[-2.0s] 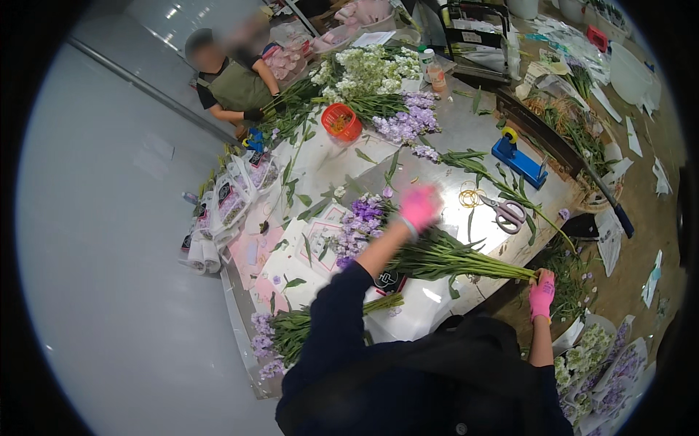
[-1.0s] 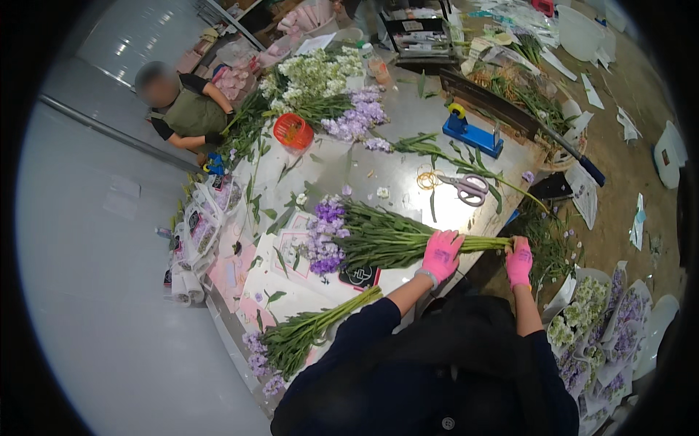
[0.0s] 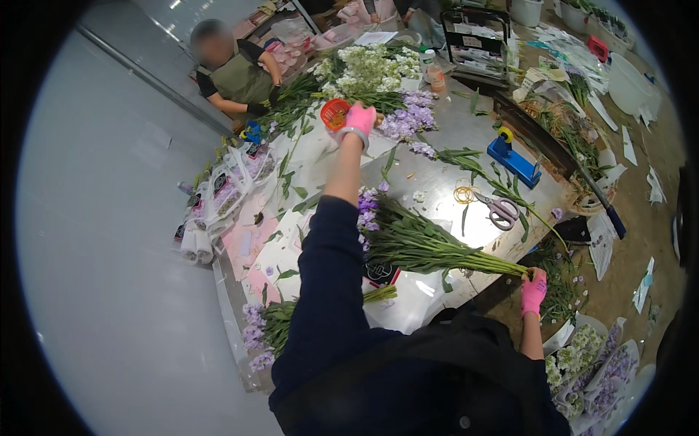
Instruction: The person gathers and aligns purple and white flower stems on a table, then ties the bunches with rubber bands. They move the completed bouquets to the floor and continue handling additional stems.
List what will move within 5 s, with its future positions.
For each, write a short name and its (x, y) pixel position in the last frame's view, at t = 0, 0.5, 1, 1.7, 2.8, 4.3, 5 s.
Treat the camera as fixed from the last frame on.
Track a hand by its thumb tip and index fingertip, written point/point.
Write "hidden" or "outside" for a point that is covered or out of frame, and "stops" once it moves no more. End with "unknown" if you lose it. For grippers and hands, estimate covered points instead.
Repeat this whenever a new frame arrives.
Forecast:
left hand: (380, 116)/(372, 109) (496, 280)/(500, 270) (509, 276)/(513, 265) (509, 273)/(510, 265) (508, 277)/(513, 271) (471, 265)/(473, 260) (472, 265)/(473, 263)

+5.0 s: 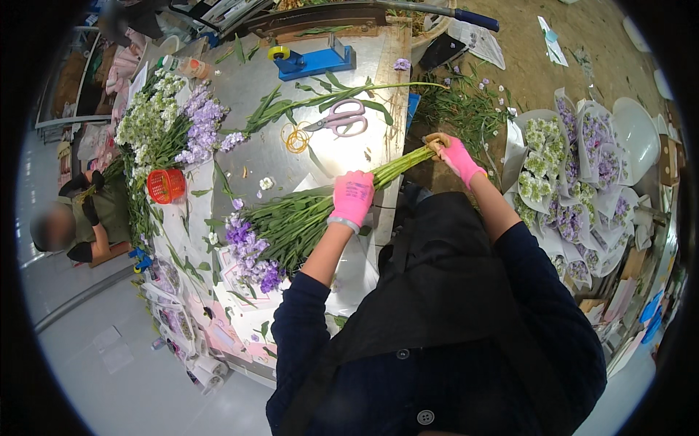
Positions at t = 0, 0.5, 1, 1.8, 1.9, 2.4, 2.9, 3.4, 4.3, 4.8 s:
large bunch of purple and lilac flowers: (306, 218) (306, 217) (311, 218) (297, 217) (297, 215) (311, 213) (285, 242) (298, 226) (315, 213) (315, 206)
single lilac flower stem: (319, 101) (319, 101) (319, 101) (319, 101) (319, 101) (293, 90) (308, 207) (305, 218) (321, 210) (323, 214)
left hand: (367, 184)/(367, 181) (378, 177)/(377, 176) (371, 184)/(371, 183) (357, 173)/(362, 175) (365, 171)/(365, 168) (382, 183)/(366, 164) (288, 207)/(289, 195) (269, 246)/(280, 241) (332, 203)/(332, 198) (329, 210)/(331, 205)
right hand: (429, 142)/(427, 139) (436, 135)/(428, 135) (434, 142)/(431, 130) (425, 150)/(416, 136) (427, 146)/(418, 133) (310, 93)/(307, 88) (374, 170)/(337, 159) (390, 163)/(394, 156) (427, 152)/(429, 149) (416, 147)/(420, 144)

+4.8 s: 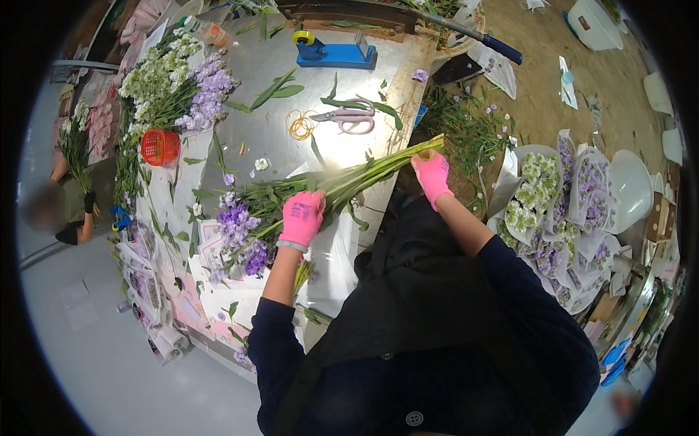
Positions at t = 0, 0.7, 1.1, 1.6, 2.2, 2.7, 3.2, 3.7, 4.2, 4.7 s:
left hand: (320, 203)/(322, 198) (322, 204)/(321, 199) (326, 207)/(323, 205) (360, 188)/(352, 170) (374, 173)/(385, 164) (379, 170)/(383, 166) (398, 170)/(403, 163) (361, 184)/(365, 175) (361, 178)/(362, 170) (367, 181)/(365, 173)
right hand: (415, 158)/(420, 155) (413, 154)/(418, 154) (415, 156)/(417, 157) (411, 158)/(414, 157) (420, 160)/(421, 160) (411, 164)/(413, 162) (411, 169)/(414, 165) (435, 160)/(438, 157) (431, 159)/(435, 155) (429, 153)/(432, 153)

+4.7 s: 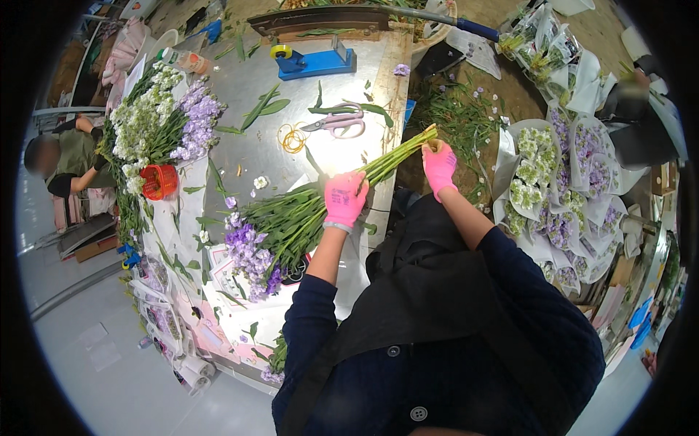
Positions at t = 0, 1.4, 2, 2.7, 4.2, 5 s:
large bunch of purple and lilac flowers: (303, 217) (306, 215) (306, 215) (305, 216) (294, 209) (216, 310)
left hand: (367, 183)/(364, 175) (417, 157)/(413, 144) (390, 174)/(386, 163) (378, 178)/(377, 177) (366, 250)/(367, 244) (354, 278)/(332, 277)
right hand: (424, 146)/(427, 145) (428, 152)/(431, 150) (423, 154)/(426, 152) (419, 157)/(423, 153) (389, 150)/(378, 133) (281, 265)/(274, 254)

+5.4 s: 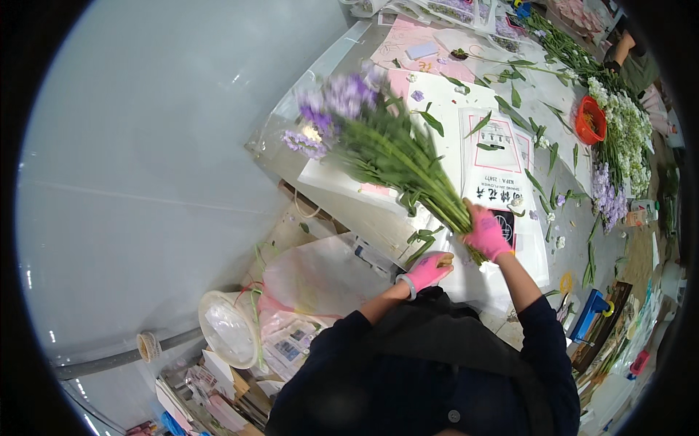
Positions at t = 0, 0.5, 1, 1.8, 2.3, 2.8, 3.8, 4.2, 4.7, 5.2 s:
large bunch of purple and lilac flowers: (393, 153) (394, 152) (425, 141) (596, 94) (627, 309) (617, 391) (598, 400) (602, 394) (606, 388) (598, 386)
left hand: (451, 268)/(451, 255) (380, 195)/(410, 192) (425, 192)/(452, 163) (559, 250)/(571, 190) (566, 375)/(587, 344) (557, 416)/(561, 413) outside/(556, 434) outside/(557, 435) (570, 434)/(563, 434) (566, 428)/(560, 426)
right hand: (465, 230)/(472, 198) (454, 240)/(461, 206) (486, 254)/(493, 229) (523, 283)/(552, 254) (523, 370)/(551, 367) (517, 426)/(534, 426) (528, 435)/(539, 431) outside/(552, 433) (544, 435)/(558, 427) outside/(554, 428)

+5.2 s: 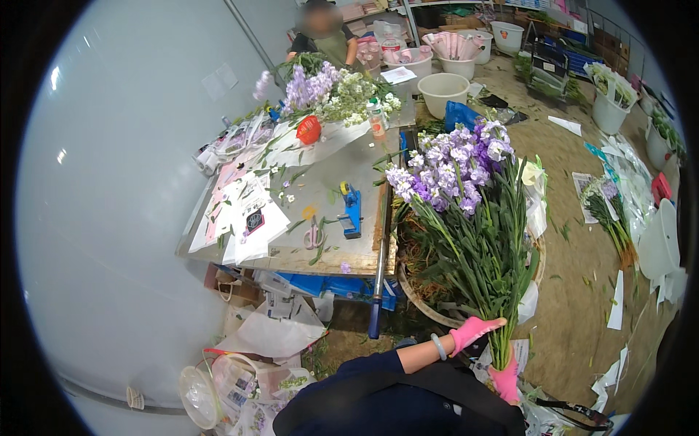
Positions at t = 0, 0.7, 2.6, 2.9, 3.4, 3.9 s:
large bunch of purple and lilac flowers: (474, 240) (483, 240) (587, 334) (588, 348) (630, 245) (632, 183)
left hand: (503, 321)/(502, 328) (506, 320)/(504, 326) (574, 250)/(569, 246) (528, 257)/(519, 256) (597, 225)/(591, 227) (586, 216)/(584, 221)
right hand: (490, 367)/(504, 340) (493, 364)/(508, 338) (573, 358)/(570, 361) (578, 368)/(576, 373) (635, 275)/(635, 279) (647, 213)/(646, 211)

